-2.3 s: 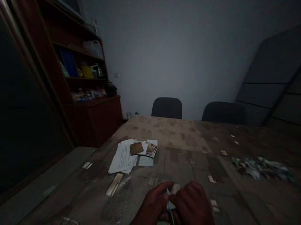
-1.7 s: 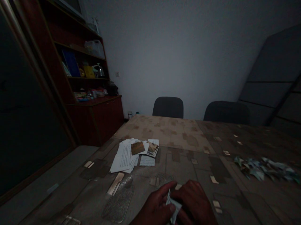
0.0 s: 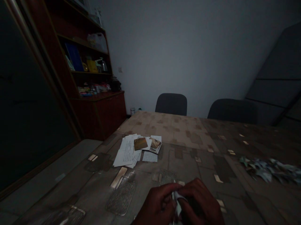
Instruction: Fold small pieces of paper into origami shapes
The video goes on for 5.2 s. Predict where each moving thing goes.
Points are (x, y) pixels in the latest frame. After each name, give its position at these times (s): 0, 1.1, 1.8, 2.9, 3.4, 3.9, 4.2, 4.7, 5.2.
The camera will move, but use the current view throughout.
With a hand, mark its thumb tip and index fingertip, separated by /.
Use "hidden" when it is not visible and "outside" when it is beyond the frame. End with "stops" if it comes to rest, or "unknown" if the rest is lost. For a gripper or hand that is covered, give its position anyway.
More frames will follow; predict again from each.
left hand: (179, 202)/(183, 189) (177, 209)/(182, 185) (179, 207)/(185, 188) (176, 191)/(176, 183) (176, 189)/(175, 195) (178, 190)/(175, 195) (179, 206)/(174, 197) (179, 197)/(177, 198) (177, 186)/(179, 201)
right hand: (183, 196)/(180, 198) (182, 198)/(179, 200) (180, 200)/(176, 203) (177, 195)/(175, 195) (181, 191)/(180, 198) (180, 190)/(179, 196) (179, 192)/(179, 200) (180, 190)/(179, 197) (181, 191)/(178, 197)

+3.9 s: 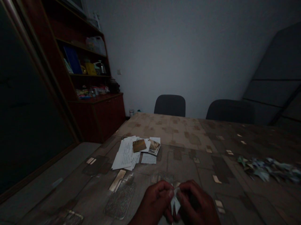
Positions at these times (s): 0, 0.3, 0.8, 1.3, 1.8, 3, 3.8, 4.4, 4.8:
left hand: (176, 192)/(174, 197) (178, 208)/(173, 199) (178, 199)/(177, 200) (175, 187)/(178, 202) (176, 189)/(180, 199) (174, 194)/(179, 187) (177, 199)/(178, 187) (178, 196)/(181, 193) (176, 189)/(181, 198)

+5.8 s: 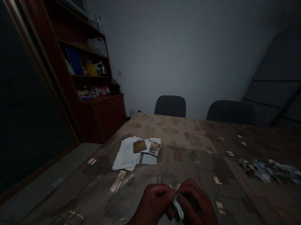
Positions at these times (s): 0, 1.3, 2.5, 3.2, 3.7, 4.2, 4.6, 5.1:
left hand: (178, 190)/(178, 204) (178, 200)/(180, 207) (173, 200)/(175, 179) (177, 195)/(174, 194) (177, 193)/(173, 200) (176, 196)/(173, 204) (175, 196)/(174, 202) (174, 197)/(173, 206)
right hand: (180, 195)/(178, 202) (180, 194)/(179, 203) (176, 196)/(173, 199) (179, 196)/(179, 204) (177, 192)/(178, 202) (178, 194)/(176, 188) (178, 194)/(176, 191) (176, 194)/(177, 202)

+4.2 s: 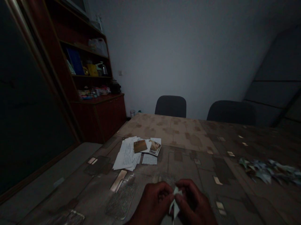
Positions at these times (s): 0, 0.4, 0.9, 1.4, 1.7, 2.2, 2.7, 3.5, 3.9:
small pale folded origami paper: (175, 202) (176, 202) (174, 207) (175, 204) (172, 199) (175, 208) (175, 207) (174, 193) (175, 195)
left hand: (176, 196)/(173, 204) (175, 196)/(174, 202) (174, 197)/(173, 206) (175, 192)/(173, 203) (174, 189)/(171, 198) (176, 197)/(174, 206) (172, 200)/(172, 206) (175, 189)/(171, 193) (171, 195)/(174, 194)
right hand: (178, 194)/(176, 188) (178, 194)/(177, 191) (176, 194)/(177, 202) (177, 190)/(179, 203) (178, 192)/(176, 191) (177, 193)/(179, 203) (177, 192)/(179, 206) (180, 191)/(178, 192) (178, 195)/(179, 199)

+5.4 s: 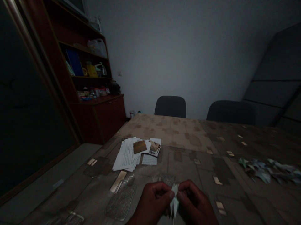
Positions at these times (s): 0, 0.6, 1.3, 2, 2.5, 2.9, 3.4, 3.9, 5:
small pale folded origami paper: (174, 199) (173, 198) (173, 196) (174, 200) (174, 198) (174, 201) (172, 192) (172, 194) (168, 196)
left hand: (177, 190)/(171, 200) (177, 189)/(172, 200) (178, 190)/(171, 197) (179, 191)/(171, 202) (180, 206)/(171, 202) (178, 206)/(171, 205) (176, 196)/(169, 200) (180, 198)/(171, 199) (169, 180)/(167, 194)
right hand: (179, 191)/(179, 198) (175, 192)/(176, 197) (179, 186)/(178, 197) (178, 190)/(177, 198) (176, 192)/(178, 200) (176, 192)/(178, 201) (173, 194)/(176, 203) (172, 198)/(179, 206) (169, 202)/(177, 210)

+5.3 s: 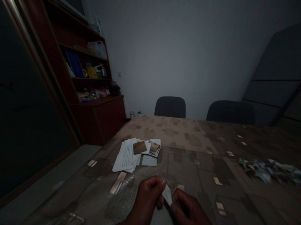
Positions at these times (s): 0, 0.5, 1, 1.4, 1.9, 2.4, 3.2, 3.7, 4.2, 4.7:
small pale folded origami paper: (167, 196) (173, 206) (173, 199) (174, 194) (176, 198) (176, 202) (174, 194) stops
left hand: (166, 177)/(164, 192) (177, 190)/(172, 197) (174, 187)/(171, 194) (173, 192)/(168, 194) (175, 201)/(173, 204) (175, 196)/(171, 198) (175, 187)/(169, 189) (175, 190)/(171, 191) (172, 185)/(173, 191) (174, 191)/(171, 192)
right hand: (169, 207)/(176, 214) (174, 194)/(177, 210) (176, 194)/(178, 208) (176, 194)/(177, 186) (177, 198)/(177, 191) (180, 196)/(177, 193) (177, 194)/(176, 199) (178, 192)/(178, 200) (179, 192)/(178, 200) (180, 191)/(177, 196)

